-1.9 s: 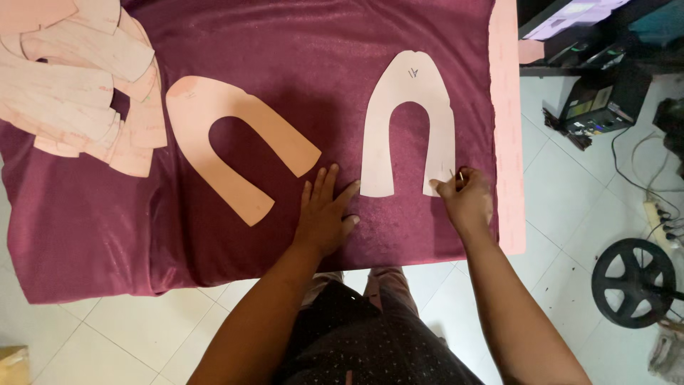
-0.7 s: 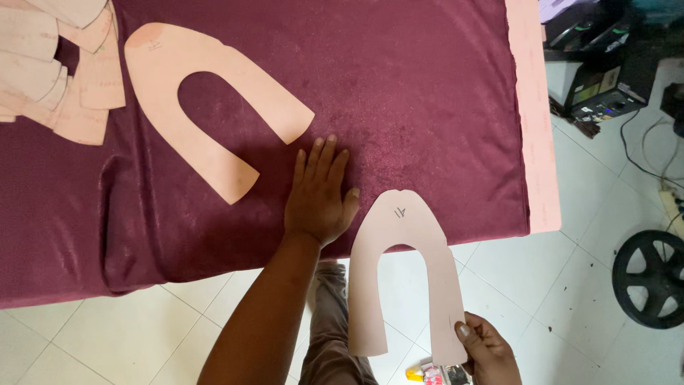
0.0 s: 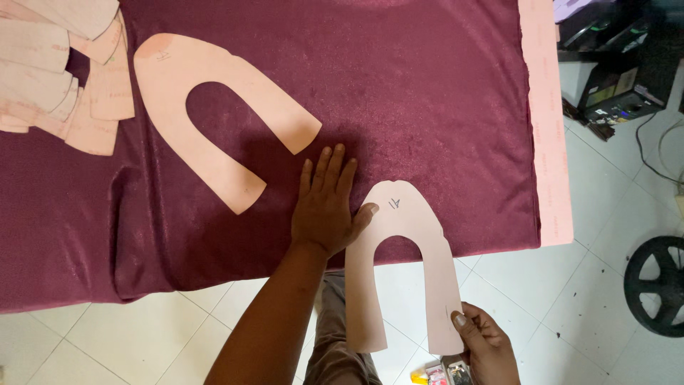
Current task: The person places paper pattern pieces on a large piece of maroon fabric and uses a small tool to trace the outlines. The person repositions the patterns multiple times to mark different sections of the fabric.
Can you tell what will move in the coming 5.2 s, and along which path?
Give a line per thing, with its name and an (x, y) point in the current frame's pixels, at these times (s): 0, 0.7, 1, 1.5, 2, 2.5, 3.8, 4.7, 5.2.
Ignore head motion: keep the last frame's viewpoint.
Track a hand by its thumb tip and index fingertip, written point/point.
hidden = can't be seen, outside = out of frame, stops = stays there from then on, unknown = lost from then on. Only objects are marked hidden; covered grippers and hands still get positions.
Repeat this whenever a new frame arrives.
pale pink U-shaped pattern with black 41: (398, 219) (399, 224) (399, 225) (406, 218) (408, 221) (411, 224) (446, 57) (428, 60) (422, 59)
small thin gold tracing pen: hidden hidden (405, 187) (413, 180) (440, 198) (488, 256) (498, 167) (483, 172) (477, 172)
left hand: (374, 205)/(349, 160) (378, 212)/(364, 169) (381, 216)/(375, 196) (388, 211)/(383, 191) (388, 212)/(384, 193) (386, 216)/(376, 187) (372, 219)/(373, 185) (363, 220)/(368, 187) (362, 221)/(363, 187)
right hand: (458, 313)/(448, 310) (468, 224)/(456, 218) (418, 192)/(410, 186) (421, 187)/(420, 182) (450, 203)/(453, 202) (466, 254)/(469, 261) (448, 180)/(500, 167) (437, 182)/(478, 173) (432, 185)/(473, 174)

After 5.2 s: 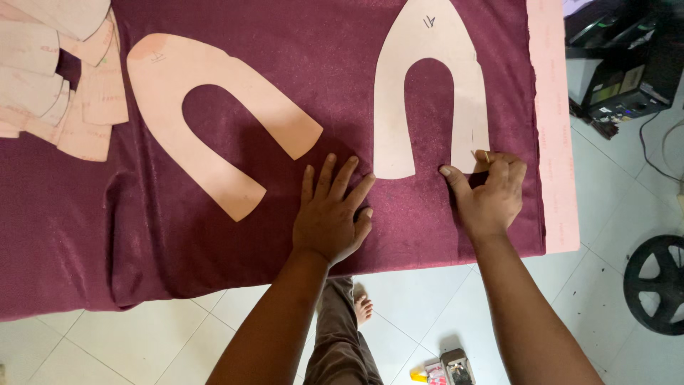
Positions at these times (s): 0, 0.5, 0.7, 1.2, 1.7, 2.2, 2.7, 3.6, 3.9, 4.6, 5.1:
peach U-shaped pattern with green 41: (173, 71) (173, 71) (173, 71) (173, 71) (173, 71) (173, 71) (173, 71) (173, 71) (173, 71) (134, 3) outside
small thin gold tracing pen: (486, 157) (485, 155) (485, 155) (483, 160) (481, 161) (480, 157) (485, 154) (477, 157) (472, 161) (516, 247) (515, 246)
left hand: (369, 210)/(370, 174) (368, 209)/(370, 173) (368, 209)/(370, 173) (367, 211)/(367, 175) (364, 212)/(366, 177) (364, 210)/(365, 174) (367, 207)/(368, 172) (365, 204)/(367, 168) (362, 202)/(361, 165) (232, 173)/(145, 142) (192, 159)/(178, 149)
right hand: (440, 172)/(482, 160) (441, 168)/(481, 157) (443, 168)/(481, 158) (444, 172)/(480, 164) (442, 174)/(477, 164) (443, 170)/(479, 160) (445, 168)/(483, 156) (462, 162)/(476, 156) (460, 165)/(476, 161) (500, 242)/(503, 237) (495, 243)/(493, 237)

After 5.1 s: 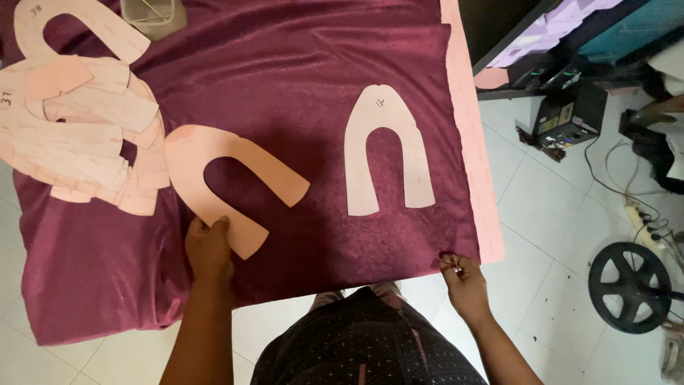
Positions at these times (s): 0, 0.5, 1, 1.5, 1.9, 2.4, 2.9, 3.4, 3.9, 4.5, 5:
peach U-shaped pattern with green 41: (200, 148) (364, 268) (429, 233) (429, 232) (430, 232) (432, 229) (432, 221) stops
small thin gold tracing pen: (456, 263) (457, 246) (466, 230) (473, 219) (474, 218) (480, 216) (480, 210) stops
left hand: (227, 216)/(216, 209) (284, 229)/(289, 220) (355, 205)/(364, 185) (361, 211)/(375, 191) (360, 211)/(377, 191) (362, 209)/(378, 186) stops
right hand: (442, 262)/(442, 257) (468, 226)/(426, 234) (460, 226)/(462, 229) (452, 217)/(463, 213) (452, 219)/(464, 217) (456, 216)/(466, 209) (457, 208)/(465, 202) stops

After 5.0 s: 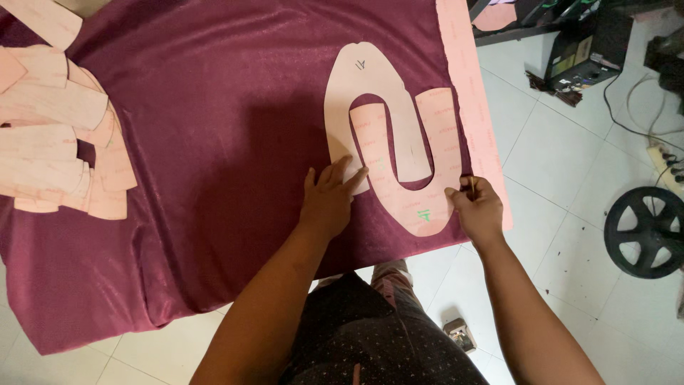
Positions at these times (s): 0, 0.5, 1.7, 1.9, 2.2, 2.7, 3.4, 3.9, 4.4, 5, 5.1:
peach U-shaped pattern with green 41: (420, 203) (418, 203) (436, 208) stops
small thin gold tracing pen: (471, 186) (469, 187) (340, 177) (341, 178) (339, 179) (345, 183) (336, 135) (337, 94) (348, 65) (358, 42) (360, 41)
left hand: (347, 194)/(364, 168) (348, 194)/(360, 167) (391, 204)/(383, 182) (392, 204)/(385, 184) (397, 202)/(388, 188) (392, 206)/(390, 190) (376, 177)/(373, 164) (367, 146)/(356, 129) (366, 130)/(364, 94) (371, 127)/(364, 90) (373, 127)/(369, 88)
right hand: (446, 186)/(457, 181) (448, 186)/(457, 182) (342, 179)/(340, 179) (341, 183)/(340, 181) (340, 182)/(337, 180) (351, 183)/(344, 182) (340, 137)/(337, 135) (339, 95)/(335, 93) (348, 68)/(345, 67) (357, 43)/(355, 42) (359, 43)/(358, 40)

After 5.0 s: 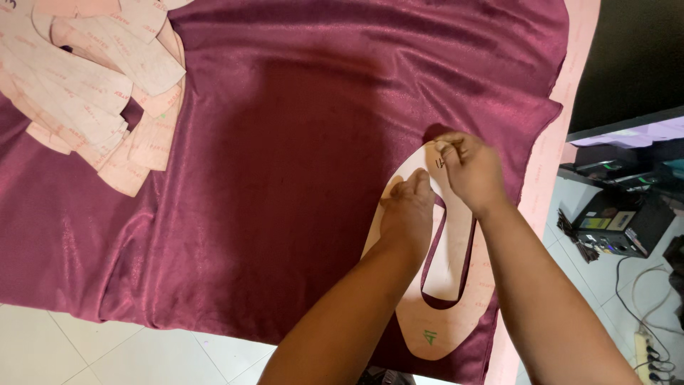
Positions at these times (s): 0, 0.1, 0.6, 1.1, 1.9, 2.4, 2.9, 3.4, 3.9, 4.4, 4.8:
small thin gold tracing pen: (441, 144) (444, 144) (452, 141) (452, 140) (465, 145) (475, 168) (480, 206) (482, 250) (472, 298) (470, 289) (471, 305)
left hand: (409, 224)/(420, 184) (411, 224)/(426, 184) (409, 218)/(441, 175) (401, 210)/(436, 169) (412, 226)/(444, 173) (446, 241)/(446, 175) (448, 243)/(447, 175) (449, 250)/(450, 175) (451, 258)/(449, 177) (450, 260)/(448, 176) (452, 268)/(448, 177)
right hand: (440, 145)/(438, 142) (442, 145)/(441, 140) (450, 141)/(449, 138) (464, 141)/(462, 138) (477, 149)/(473, 144) (487, 173)/(481, 168) (490, 208)/(485, 204) (489, 252)/(483, 245) (480, 307)/(474, 295) (477, 301)/(471, 301) (481, 315)/(474, 304)

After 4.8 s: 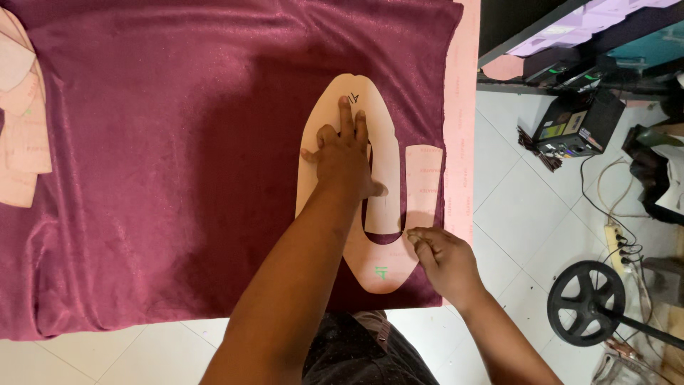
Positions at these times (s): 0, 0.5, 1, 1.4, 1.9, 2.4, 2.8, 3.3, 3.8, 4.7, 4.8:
small thin gold tracing pen: (409, 232) (408, 235) (389, 238) (377, 238) (385, 239) (367, 240) (392, 238) (368, 234) (372, 221) (368, 225) hidden
left hand: (382, 200)/(360, 110) (379, 208)/(380, 142) (378, 222)/(381, 144) (379, 223)/(380, 144) (377, 221)/(379, 143) (375, 222)/(379, 144) (377, 222)/(380, 144) (370, 212)/(379, 146) (366, 206)/(378, 147) (358, 173)/(378, 148) (357, 170)/(377, 146)
right hand: (419, 238)/(413, 230) (418, 243)/(413, 234) (402, 246)/(394, 237) (393, 249)/(387, 241) (393, 246)/(390, 238) (383, 251)/(378, 244) (403, 247)/(400, 240) (379, 239)/(375, 233) (382, 233)/(378, 226) (379, 233)/(376, 225) (383, 197)/(380, 192)

